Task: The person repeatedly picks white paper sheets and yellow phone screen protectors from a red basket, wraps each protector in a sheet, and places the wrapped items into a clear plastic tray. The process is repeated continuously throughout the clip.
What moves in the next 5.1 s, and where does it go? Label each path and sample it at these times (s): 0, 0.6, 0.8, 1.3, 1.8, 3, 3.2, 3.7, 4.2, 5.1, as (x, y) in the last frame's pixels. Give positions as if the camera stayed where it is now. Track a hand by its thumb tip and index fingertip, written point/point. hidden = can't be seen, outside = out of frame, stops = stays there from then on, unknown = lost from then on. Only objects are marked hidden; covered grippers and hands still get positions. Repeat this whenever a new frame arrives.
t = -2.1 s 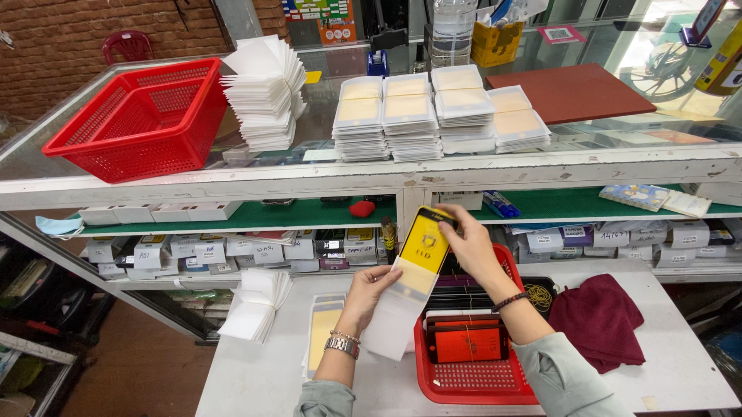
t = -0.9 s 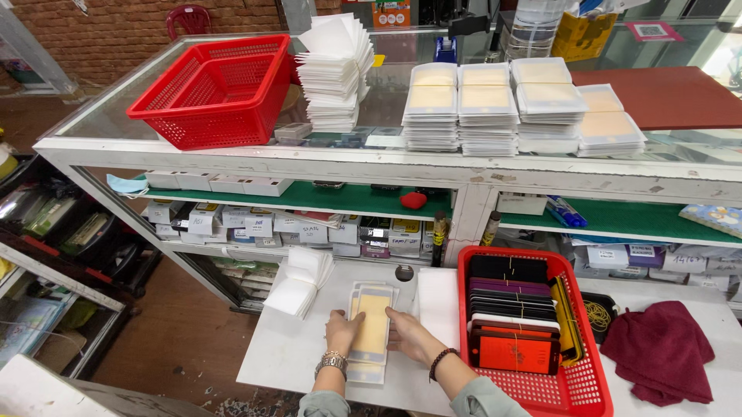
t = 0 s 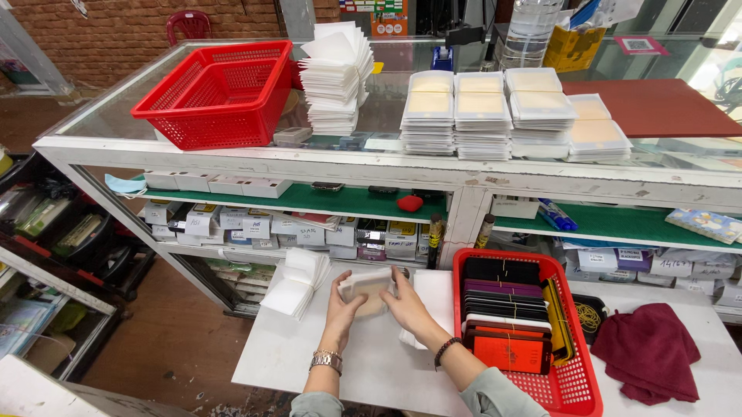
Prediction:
stack of sleeved screen protectors: (368, 292) (370, 294) (368, 293) (371, 293) (445, 265) (512, 309) (522, 310) (489, 309) (473, 297) (601, 116)
yellow rubber band: hidden hidden hidden hidden hidden (575, 316) (534, 283) (533, 288) (498, 294) (598, 110)
left hand: (370, 292)/(353, 265) (371, 294)/(372, 273) (372, 299)/(365, 267) (379, 300)/(364, 281) (425, 269)/(420, 256) (489, 304)/(495, 313) (500, 301)/(511, 311) (479, 299)/(484, 300) (471, 288)/(469, 281) (521, 215)/(515, 196)
right hand: (381, 289)/(392, 260) (392, 267)/(392, 257) (394, 264)/(383, 266) (401, 266)/(390, 268) (440, 270)/(429, 261) (572, 297)/(571, 294) (532, 283)/(530, 279) (577, 264)/(548, 267) (521, 284)/(516, 297) (605, 141)/(613, 125)

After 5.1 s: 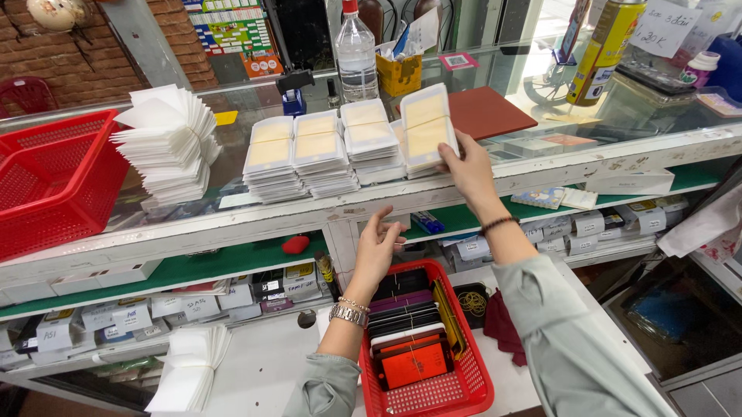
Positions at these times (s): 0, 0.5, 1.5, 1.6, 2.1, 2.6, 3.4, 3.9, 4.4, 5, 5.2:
bunch of yellow screen protectors: (448, 317) (448, 317) (441, 304) (440, 304) (448, 312) (447, 328) (412, 304) (413, 325) (403, 310) (404, 307) (397, 305)
left hand: (398, 224)/(391, 207) (422, 309)/(425, 298) (441, 310)/(437, 300) (443, 308)/(437, 299) (439, 295)/(443, 285) (441, 303)/(449, 304) (415, 305)/(435, 305) (411, 329)/(425, 329) (391, 334)/(397, 316) (329, 276)/(324, 278) (338, 310)/(316, 317)
right hand: (441, 145)/(445, 130) (440, 263)/(442, 265) (449, 330)/(448, 314) (448, 328)/(450, 308) (454, 343)/(452, 327) (455, 352)/(458, 338) (417, 299)/(423, 289) (446, 259)/(443, 260) (439, 279)/(437, 260) (401, 305)/(404, 295) (406, 303)/(421, 277)

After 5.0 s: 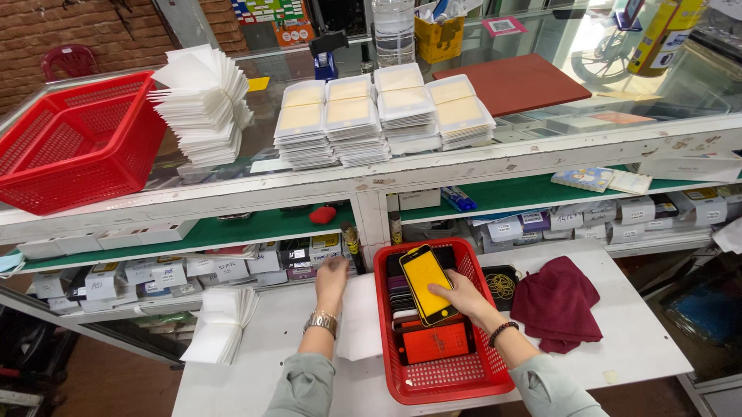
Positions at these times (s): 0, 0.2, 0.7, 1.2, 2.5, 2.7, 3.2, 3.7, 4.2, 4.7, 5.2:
bunch of yellow screen protectors: (429, 285) (415, 281) (400, 296) stops
yellow screen protector: hidden hidden (430, 275) (412, 237) (304, 351) (300, 343) (300, 343) (300, 343) (300, 343) hidden hidden
white paper sleeve: hidden (363, 315) (361, 312) (367, 313) (305, 351) (300, 343) (300, 343) (300, 343) (300, 343) hidden hidden
yellow screen protector: hidden hidden hidden hidden (429, 281) (433, 277) (415, 237) (399, 236) (375, 271) (309, 344) (300, 344)
white paper sleeve: hidden hidden hidden hidden (367, 315) (367, 315) (364, 314) (366, 310) (365, 315) (309, 348) (299, 351)
left hand: (353, 249)/(348, 251) (360, 284)/(338, 289) (359, 285)/(350, 285) (375, 288)/(376, 287) (334, 288)/(318, 282) (362, 292)/(347, 298) (363, 285)/(364, 289) (365, 288)/(368, 286) (365, 280)/(371, 278) (306, 307)/(283, 295) (361, 293)/(348, 298)
right hand: (424, 283)/(427, 273) (429, 282)/(446, 257) (433, 276)/(448, 255) (419, 248)/(418, 231) (419, 285)/(438, 257) (428, 271)/(442, 258) (424, 238)/(424, 228) (409, 242)/(407, 227) (396, 234)/(391, 222) (416, 292)/(435, 257) (434, 276)/(444, 257)

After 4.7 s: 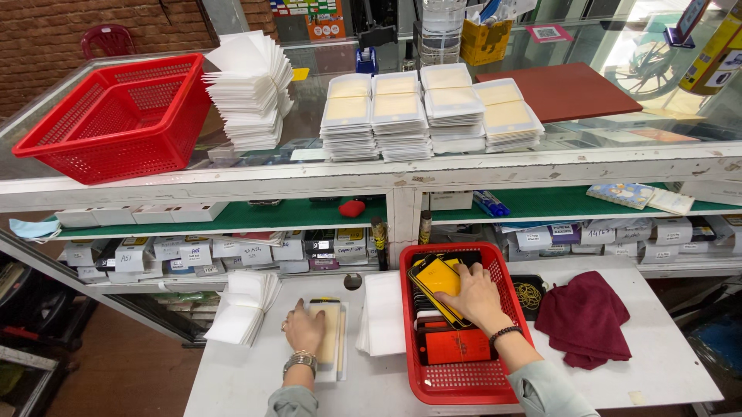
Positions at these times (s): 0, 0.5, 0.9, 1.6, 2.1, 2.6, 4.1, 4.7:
yellow screen protector: (445, 287) (455, 284) (444, 231) (412, 254) (351, 320) (313, 334) (313, 334) hidden
white paper sleeve: (385, 313) (385, 313) (384, 308) (388, 308) (351, 317) (313, 334) (313, 334) hidden
yellow screen protector: hidden hidden hidden hidden hidden (448, 288) (412, 254) (330, 331)
white paper sleeve: hidden hidden hidden hidden hidden (388, 313) (393, 301) (330, 331)
left hand: (324, 299)/(302, 285) (380, 291)/(366, 295) (392, 281)/(394, 281) (393, 280)/(399, 282) (352, 280)/(347, 277) (378, 285)/(361, 285) (398, 271)/(403, 275) (333, 283)/(322, 279)
right hand: (435, 295)/(457, 263) (455, 281)/(466, 263) (451, 238)/(451, 223) (420, 260)/(419, 235) (405, 269)/(404, 251) (438, 295)/(462, 266) (420, 251)/(420, 230) (441, 292)/(467, 262)

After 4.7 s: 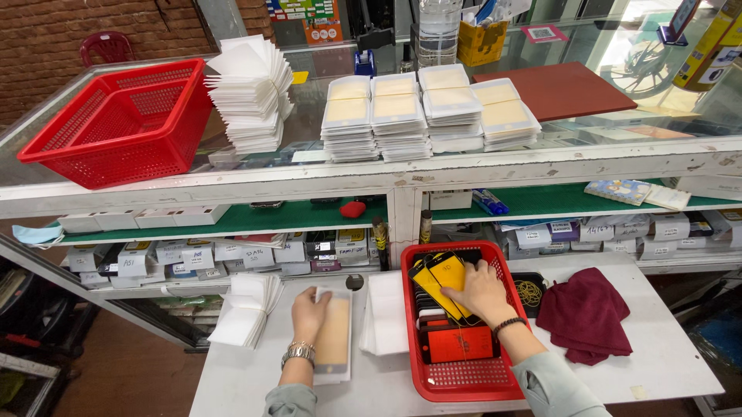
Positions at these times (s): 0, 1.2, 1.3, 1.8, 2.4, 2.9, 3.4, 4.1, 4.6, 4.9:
yellow screen protector: (333, 331) (317, 338) (317, 338) (317, 338) (317, 338) hidden hidden hidden hidden hidden
white paper sleeve: (333, 331) (317, 338) (317, 338) (317, 338) (317, 338) hidden hidden hidden hidden hidden
yellow screen protector: (456, 281) (452, 217) (450, 211) (424, 238) (375, 310) (315, 346) stops
white paper sleeve: (388, 313) (387, 296) (391, 297) (391, 300) (376, 306) (315, 343) stops
yellow screen protector: hidden hidden hidden hidden hidden (456, 279) (461, 276) (431, 216) (408, 244) (372, 305)
white paper sleeve: hidden hidden hidden hidden hidden (391, 314) (376, 303) (394, 292) (390, 301) (372, 301)
left hand: (335, 283)/(323, 281) (391, 272)/(393, 274) (398, 276)/(397, 278) (394, 275)/(400, 276) (379, 266)/(381, 267) (380, 290)/(362, 287) (369, 285)/(359, 281) (402, 275)/(404, 273) (395, 271)/(400, 277) (376, 263)/(381, 264)
right hand: (442, 291)/(468, 261) (457, 222)/(461, 209) (456, 218)/(459, 201) (432, 241)/(432, 219) (425, 261)/(421, 247) (452, 292)/(466, 258) (460, 271)/(466, 259) (436, 227)/(438, 205) (432, 216)/(436, 190) (400, 267)/(391, 254)

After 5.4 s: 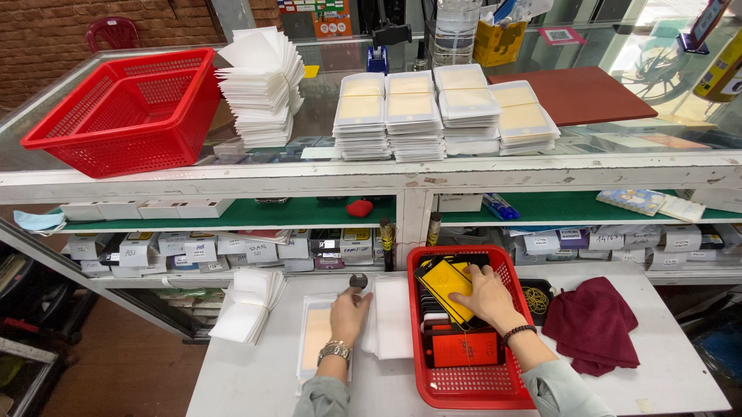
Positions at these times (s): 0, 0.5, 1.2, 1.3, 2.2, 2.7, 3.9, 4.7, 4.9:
yellow screen protector: (452, 288) (470, 281) (441, 240) (444, 240) (421, 247) (388, 305) (320, 337) stops
white paper sleeve: (393, 316) (387, 305) (387, 316) (389, 315) (388, 307) (389, 302) (320, 337) stops
yellow screen protector: hidden hidden (463, 301) (463, 301) (463, 301) (463, 301) (468, 294) (450, 223) (441, 227)
white paper sleeve: hidden hidden hidden hidden hidden hidden (382, 306) (414, 284) (417, 285)
left hand: (376, 287)/(359, 281) (376, 276)/(366, 280) (378, 285)/(367, 286) (378, 285)/(369, 288) (385, 284)/(389, 283) (388, 269)/(392, 268) (381, 277)/(371, 267) (419, 282)/(416, 280) (421, 284)/(416, 285)
right hand: (447, 297)/(466, 266) (468, 282)/(480, 261) (446, 249)/(444, 229) (448, 249)/(446, 230) (421, 258)/(419, 242) (409, 267)/(400, 258) (459, 288)/(477, 271) (462, 224)/(460, 210) (453, 230)/(449, 217)

